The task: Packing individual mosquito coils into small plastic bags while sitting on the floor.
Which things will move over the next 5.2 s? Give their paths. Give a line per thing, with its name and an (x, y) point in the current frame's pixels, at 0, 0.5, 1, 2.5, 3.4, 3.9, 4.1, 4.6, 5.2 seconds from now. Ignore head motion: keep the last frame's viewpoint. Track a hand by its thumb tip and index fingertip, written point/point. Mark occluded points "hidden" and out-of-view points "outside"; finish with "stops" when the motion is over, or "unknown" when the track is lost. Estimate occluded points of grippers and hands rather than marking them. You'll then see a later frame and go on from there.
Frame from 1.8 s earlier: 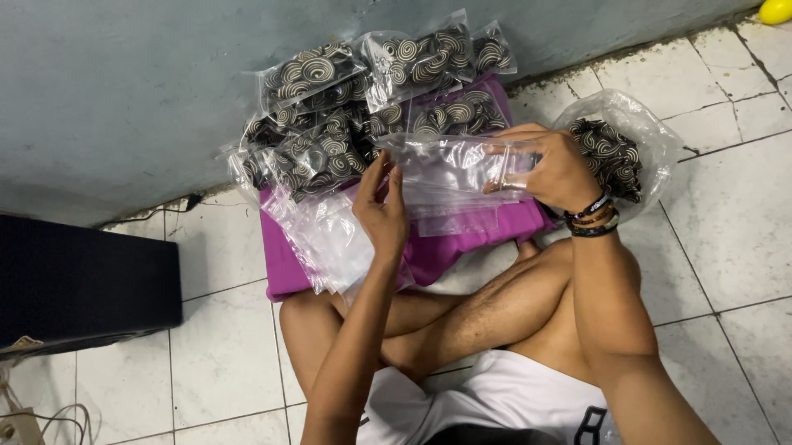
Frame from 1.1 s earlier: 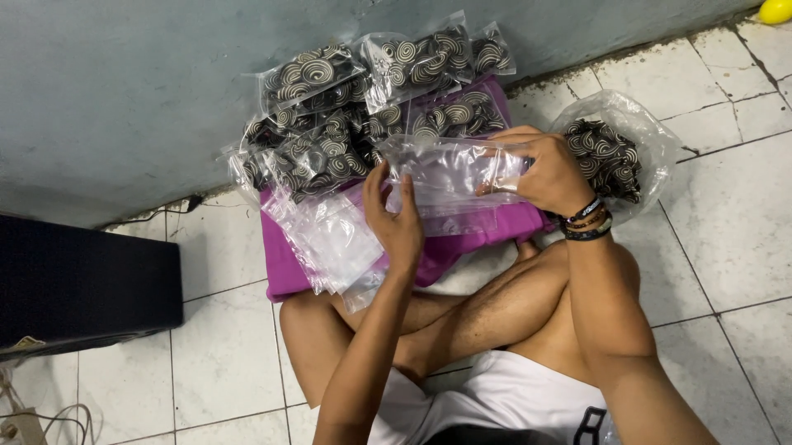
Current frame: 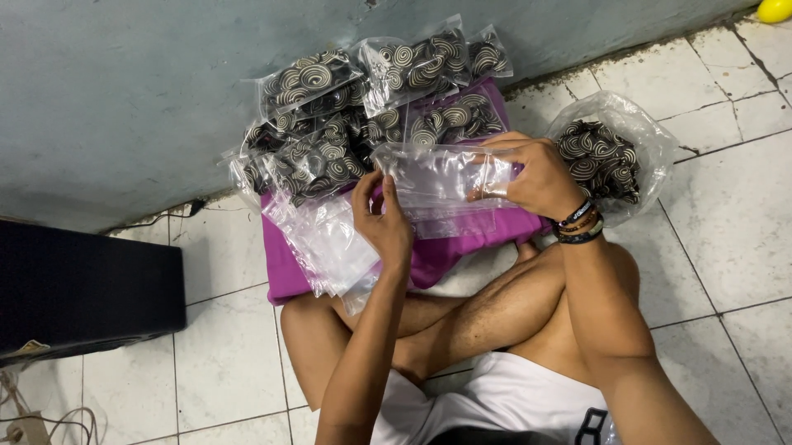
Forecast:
left hand: (391, 177)/(382, 172) (395, 171)/(387, 172) (391, 167)/(392, 169) (390, 185)/(394, 182) (465, 238)/(435, 141) (450, 199)/(441, 139) (449, 194)/(437, 142) (447, 188)/(433, 148) (443, 185)/(423, 146)
right hand: (473, 188)/(477, 164) (466, 194)/(472, 170) (486, 189)/(487, 166) (495, 184)/(491, 166) (484, 199)/(484, 178) (502, 154)/(503, 136) (578, 113)/(580, 117) (551, 160)/(560, 152) (575, 137)/(584, 131)

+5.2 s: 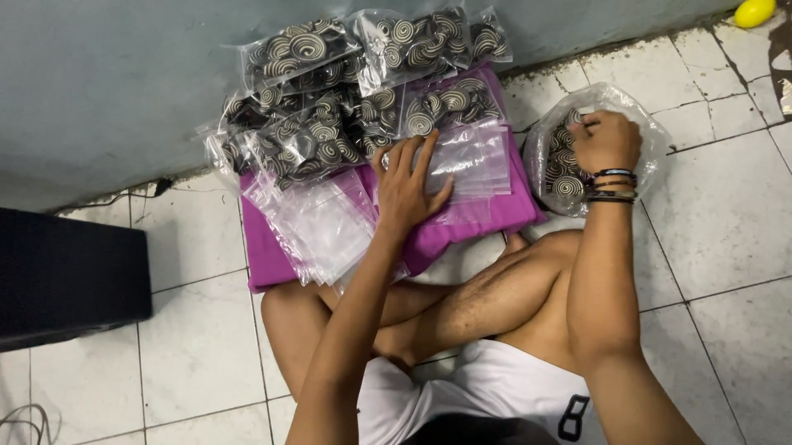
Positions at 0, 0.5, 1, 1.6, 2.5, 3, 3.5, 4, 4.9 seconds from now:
black and cream spiral coil: (577, 120) (586, 113) (492, 139) hidden hidden hidden hidden hidden hidden
black and cream spiral coil: hidden hidden hidden hidden hidden hidden (576, 128) (515, 145) (438, 158)
right hand: (578, 129)/(586, 123) (591, 120)/(598, 112) (499, 146)/(505, 129) (537, 117)/(540, 116) (558, 169)/(558, 170) (565, 150)/(560, 143) (577, 127)/(578, 127) (517, 145)/(521, 131) (529, 124)/(526, 115)

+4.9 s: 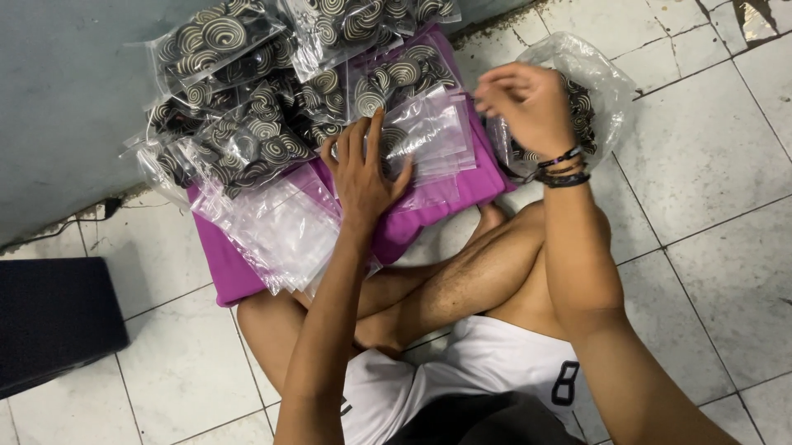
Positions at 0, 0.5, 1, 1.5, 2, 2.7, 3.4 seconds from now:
right hand: (483, 90)/(480, 80) (517, 122)/(521, 104) (516, 127)/(520, 121) (517, 117)/(522, 121) (517, 118)/(515, 109) (520, 113)/(513, 108) (449, 126)/(449, 111)

